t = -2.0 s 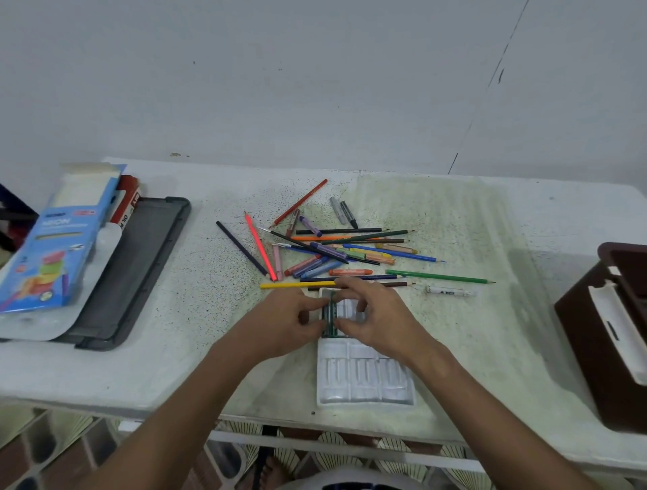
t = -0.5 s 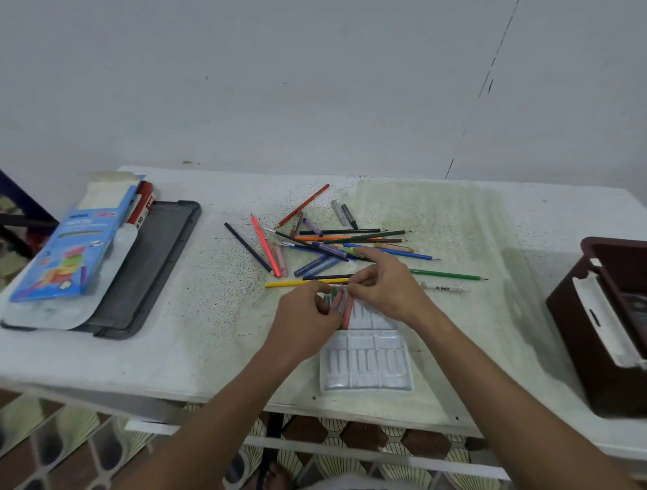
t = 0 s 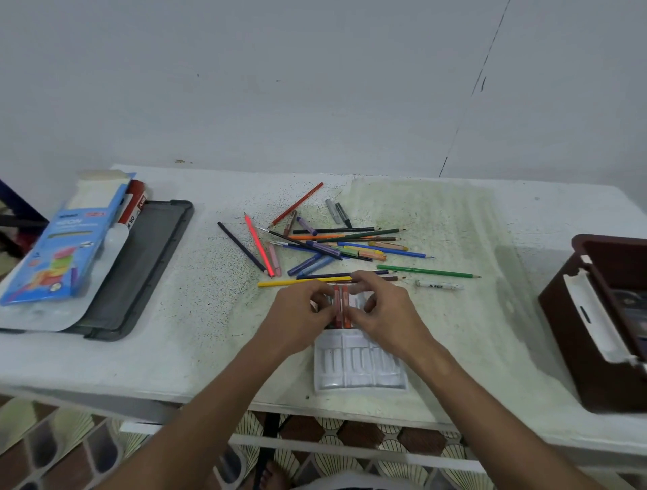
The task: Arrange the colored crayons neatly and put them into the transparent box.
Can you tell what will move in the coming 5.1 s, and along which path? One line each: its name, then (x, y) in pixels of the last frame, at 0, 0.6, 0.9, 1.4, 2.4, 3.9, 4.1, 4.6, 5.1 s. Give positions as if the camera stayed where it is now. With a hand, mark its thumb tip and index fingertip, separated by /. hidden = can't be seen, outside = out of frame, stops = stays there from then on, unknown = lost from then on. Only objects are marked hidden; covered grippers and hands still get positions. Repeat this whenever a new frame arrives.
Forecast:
dark blue crayon: (304, 265) (304, 265) (304, 265) (304, 265) (314, 272) (355, 307) stops
dark purple crayon: (323, 249) (323, 249) (323, 249) (325, 249) (349, 257) (363, 309) stops
left hand: (336, 306)/(338, 292) (342, 307)/(351, 284) (328, 285)/(333, 261) (301, 266)/(306, 238) (308, 279)/(307, 253) (362, 314)/(363, 287) (365, 316)/(366, 288) (316, 265)/(314, 241) (312, 271)/(311, 242)
right hand: (348, 306)/(349, 272) (346, 309)/(348, 266) (342, 285)/(346, 247) (328, 255)/(329, 222) (353, 264)/(362, 239) (362, 313)/(365, 271) (362, 315)/(361, 272) (372, 256)/(379, 229) (374, 260)/(373, 236)

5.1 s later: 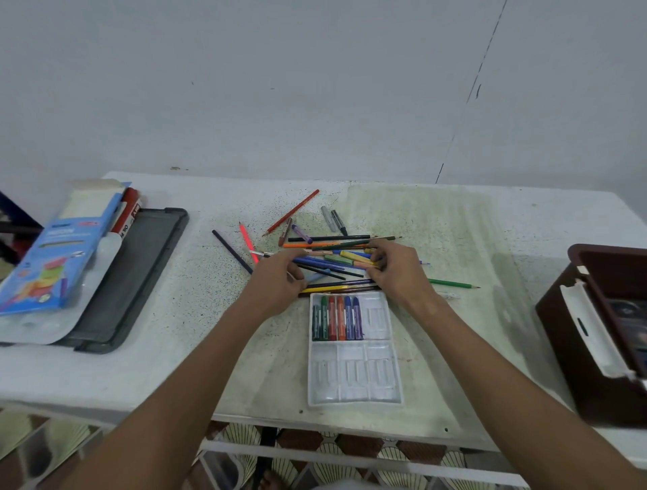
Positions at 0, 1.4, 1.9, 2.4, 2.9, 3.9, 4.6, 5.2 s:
light blue crayon: (313, 278) (367, 317) stops
light orange crayon: (364, 265) (376, 316) stops
light green crayon: (339, 260) (339, 260) (339, 260) (339, 261) (340, 261) (316, 360) (316, 372) (316, 373)
yellow crayon: (355, 258) (355, 258) (355, 258) (355, 258) (359, 259) (386, 332) (384, 325) (384, 318)
left hand: (306, 281)/(306, 251) (362, 299)/(357, 266) (373, 321)/(371, 280) (336, 255)/(336, 227) (333, 263)/(343, 235) (318, 367)/(318, 352) (323, 387)/(324, 357) (317, 377)/(323, 356)
right hand: (370, 268)/(368, 244) (378, 304)/(386, 262) (374, 324)/(378, 278) (376, 265)/(384, 233) (371, 270)/(373, 239) (378, 306)/(383, 283) (380, 326)/(381, 299) (385, 323)/(384, 295)

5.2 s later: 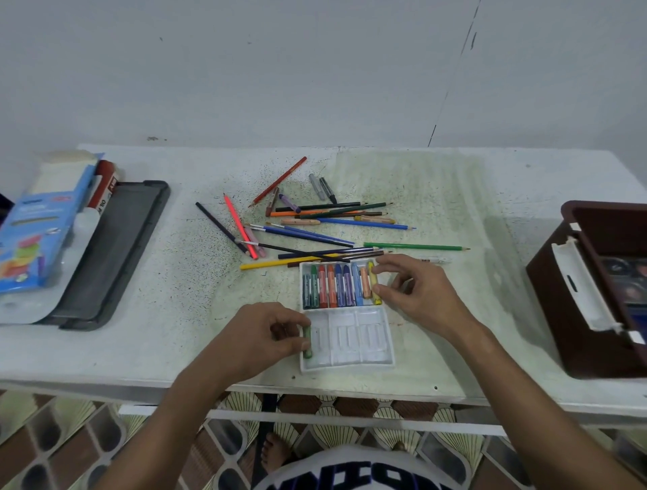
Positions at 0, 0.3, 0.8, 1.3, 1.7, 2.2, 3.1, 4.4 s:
brown crayon: (272, 202) (272, 202) (272, 202) (272, 198) (251, 204) (309, 340) (316, 342) (317, 339)
light purple crayon: (289, 203) (289, 203) (289, 203) (287, 201) (307, 204) (334, 319) (324, 337) (325, 338)
left hand: (308, 343)/(314, 323) (310, 342)/(312, 325) (281, 219)/(280, 212) (271, 208)/(265, 190) (256, 199)/(250, 178) (310, 300)/(303, 284) (326, 382)/(320, 288) (316, 343)/(320, 290)
right hand: (376, 289)/(374, 262) (373, 290)/(371, 256) (324, 224)/(325, 198) (286, 209)/(294, 186) (310, 205)/(317, 187) (335, 328)/(342, 312) (327, 343)/(327, 303) (328, 348)/(325, 299)

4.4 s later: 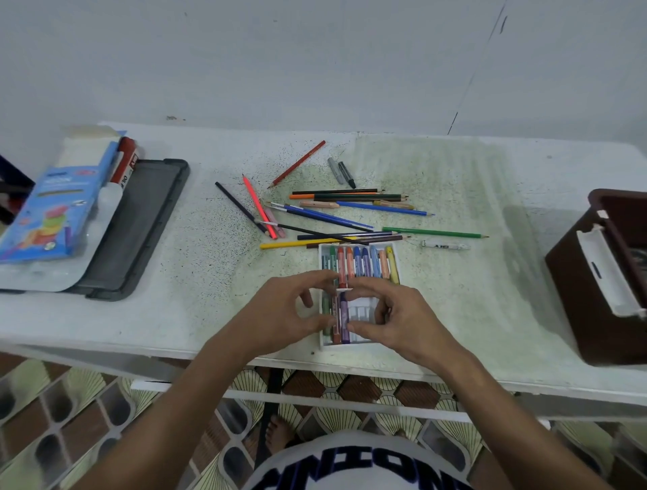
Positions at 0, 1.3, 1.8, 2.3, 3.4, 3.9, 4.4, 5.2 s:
gray crayon: (336, 171) (336, 171) (331, 178) (345, 267) (352, 315) stops
black crayon: (347, 175) (347, 175) (346, 179) (372, 268) (362, 316) stops
left hand: (337, 321)/(342, 270) (322, 167)/(334, 136) (328, 177)/(334, 150) (345, 265)/(345, 263) (366, 330)/(365, 289) (365, 330)/(363, 289) (364, 333)/(362, 289) (322, 220)/(323, 200)
right hand: (348, 326)/(346, 279) (343, 173)/(352, 152) (356, 178)/(359, 158) (380, 248)/(383, 224) (364, 323)/(361, 275) (362, 324)/(363, 272) (362, 325)/(366, 272) (416, 254)/(426, 221)

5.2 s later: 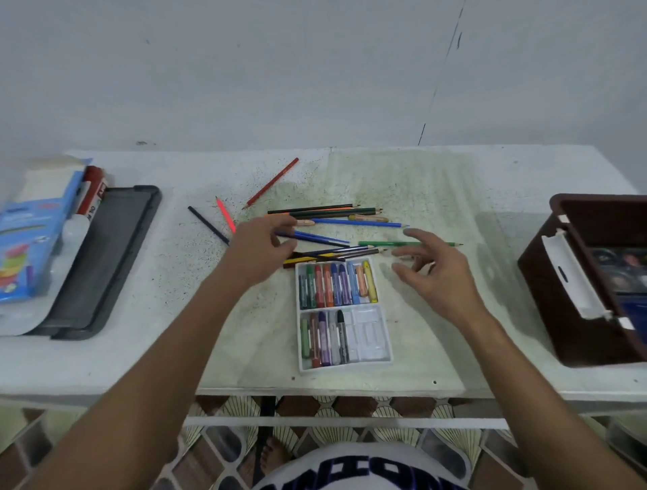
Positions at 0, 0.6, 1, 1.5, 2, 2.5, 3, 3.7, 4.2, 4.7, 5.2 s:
peach crayon: (302, 222) (300, 228) (307, 232) (344, 319) (354, 337) stops
white crayon: (412, 258) (422, 257) (428, 258) (369, 323) (362, 332) (361, 335) (361, 335) (361, 334) (361, 334) (361, 334) hidden
pink crayon: (251, 248) (251, 248) (251, 248) (251, 248) (251, 248) (251, 248) (251, 248) (252, 249) (252, 250) (286, 237) (362, 321)
ochre crayon: (368, 218) (368, 218) (368, 218) (368, 218) (368, 218) (368, 218) (368, 218) (368, 218) (368, 217) (373, 219) (385, 330)
left hand: (297, 240)/(297, 219) (290, 226)/(300, 207) (307, 234)/(303, 210) (343, 323)/(338, 299) (355, 333)/(354, 304) (363, 344)/(362, 297) (361, 343)/(360, 301) (241, 239)/(251, 219) (241, 248)/(260, 228) (297, 231)/(283, 207) (369, 325)/(354, 288)
right hand: (392, 267)/(400, 234) (422, 263)/(428, 232) (419, 262)/(427, 225) (356, 323)/(357, 261) (364, 333)/(360, 277) (364, 346)/(360, 283) (366, 343)/(360, 285) (378, 222)/(381, 193) (378, 223)/(377, 199) (373, 218)/(379, 186) (374, 323)/(377, 270)

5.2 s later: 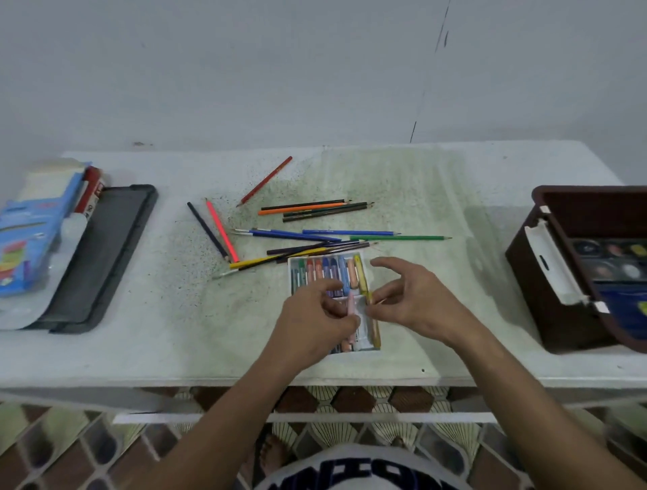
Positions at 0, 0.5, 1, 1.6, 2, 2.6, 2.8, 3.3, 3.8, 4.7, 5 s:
white plastic crayon tray: (334, 302) (334, 302) (334, 302) (334, 302) (334, 302) (280, 312) (237, 310) (206, 312) (206, 308) (207, 290) (205, 288)
dark green crayon: (295, 278) (295, 278) (295, 278) (295, 278) (295, 278) (234, 303) (191, 319) (173, 332) (173, 328) (177, 313) (177, 312)
green crayon: (303, 275) (303, 275) (303, 275) (303, 275) (303, 275) (241, 298) (195, 313) (172, 326) (173, 321) (177, 305) (177, 304)
red crayon: (311, 272) (311, 272) (311, 272) (311, 272) (311, 272) (250, 295) (200, 307) (173, 320) (173, 314) (175, 297) (174, 296)
red-orange crayon: (318, 270) (318, 270) (318, 270) (318, 270) (318, 270) (258, 292) (207, 301) (174, 312) (173, 306) (176, 290) (174, 288)
dark blue crayon: (327, 269) (327, 269) (327, 269) (327, 269) (327, 269) (265, 289) (213, 295) (174, 304) (172, 298) (175, 280) (172, 279)
dark purple crayon: (335, 269) (335, 269) (335, 269) (335, 269) (335, 269) (273, 286) (218, 289) (175, 298) (173, 291) (176, 273) (173, 271)
light blue crayon: (343, 274) (343, 274) (343, 274) (343, 274) (343, 274) (283, 279) (228, 281) (184, 288) (184, 282) (188, 267) (187, 265)
light orange crayon: (352, 274) (352, 274) (352, 274) (352, 274) (352, 274) (291, 273) (235, 272) (190, 279) (191, 274) (196, 260) (197, 259)
light green crayon: hidden hidden hidden hidden hidden (256, 346) (236, 342) hidden hidden hidden hidden
yellow crayon: (361, 274) (361, 274) (361, 274) (361, 274) (361, 274) (301, 271) (243, 267) (196, 270) (194, 265) (205, 254) (205, 253)
brown crayon: hidden hidden hidden hidden hidden (266, 345) (245, 339) hidden hidden hidden hidden
light purple crayon: hidden hidden hidden hidden hidden (273, 338) (251, 331) hidden hidden hidden hidden
gray crayon: hidden hidden hidden hidden hidden (282, 335) (256, 325) hidden hidden hidden hidden
black crayon: hidden hidden hidden hidden hidden (291, 330) (262, 318) hidden hidden hidden hidden
peach crayon: (344, 326) (344, 326) (344, 326) (344, 326) (344, 326) (300, 326) (269, 311) hidden hidden hidden hidden
pink crayon: (352, 311) (363, 323) (364, 328) (362, 328) (358, 323) (314, 320) hidden hidden hidden hidden hidden
ochre crayon: (373, 320) (372, 325) (372, 328) (372, 326) (367, 322) (323, 316) hidden hidden hidden hidden hidden
blue colored-pencil box: (30, 230) (30, 230) (30, 230) (30, 230) (30, 230) (30, 230) (30, 230) (30, 230) (25, 222) (154, 228) (154, 228)
left hand: (358, 315)/(343, 280) (359, 317)/(358, 279) (374, 334)/(371, 287) (370, 333)/(364, 280) (349, 314)/(342, 275) (247, 318)/(219, 286) (213, 323)/(186, 302) (63, 301)/(20, 293) (53, 267)/outside (66, 210)/(22, 207) (71, 204)/(18, 206)
right hand: (363, 313)/(366, 262) (370, 321)/(366, 274) (369, 327)/(363, 278) (372, 328)/(368, 283) (368, 324)/(367, 281) (312, 309)/(310, 269) (250, 304)/(246, 263) (209, 353)/(202, 262) (214, 341)/(205, 256) (215, 329)/(223, 241) (211, 330)/(222, 241)

